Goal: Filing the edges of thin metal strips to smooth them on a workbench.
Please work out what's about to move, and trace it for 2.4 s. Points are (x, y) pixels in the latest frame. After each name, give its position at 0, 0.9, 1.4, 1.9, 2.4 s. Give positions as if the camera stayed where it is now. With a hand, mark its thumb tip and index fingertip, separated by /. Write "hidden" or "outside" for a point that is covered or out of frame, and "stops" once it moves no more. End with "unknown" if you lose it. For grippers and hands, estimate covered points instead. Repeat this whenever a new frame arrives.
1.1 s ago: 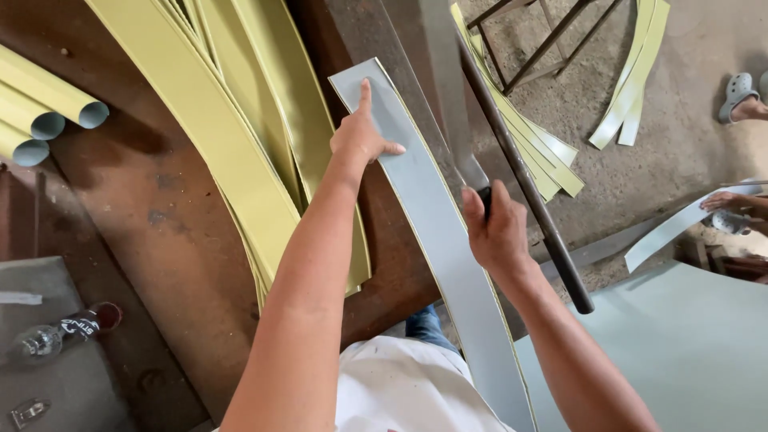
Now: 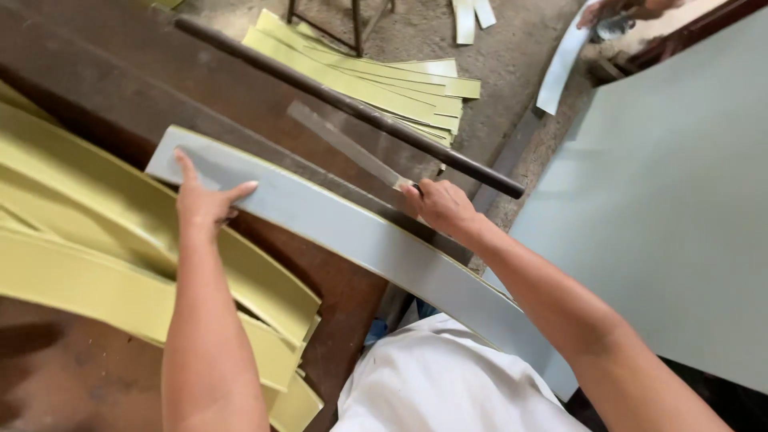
curved metal strip, grey and yellow sides: (365, 238) (415, 102) (420, 73) hidden hidden
flat metal file with black handle: (364, 157) (384, 141) (384, 141) (384, 141) (367, 119)
curved yellow metal strip: (132, 198) (132, 198) (132, 198) (132, 198) (105, 153)
left hand: (250, 189)/(173, 151) (260, 20)/outside (317, 172)/(273, 169) (264, 256)/(206, 302) (233, 231)/(214, 243)
right hand: (404, 187)/(429, 198) (531, 181)/(516, 153) (468, 70)/(484, 42) (388, 149)/(392, 134) (393, 149)/(412, 134)

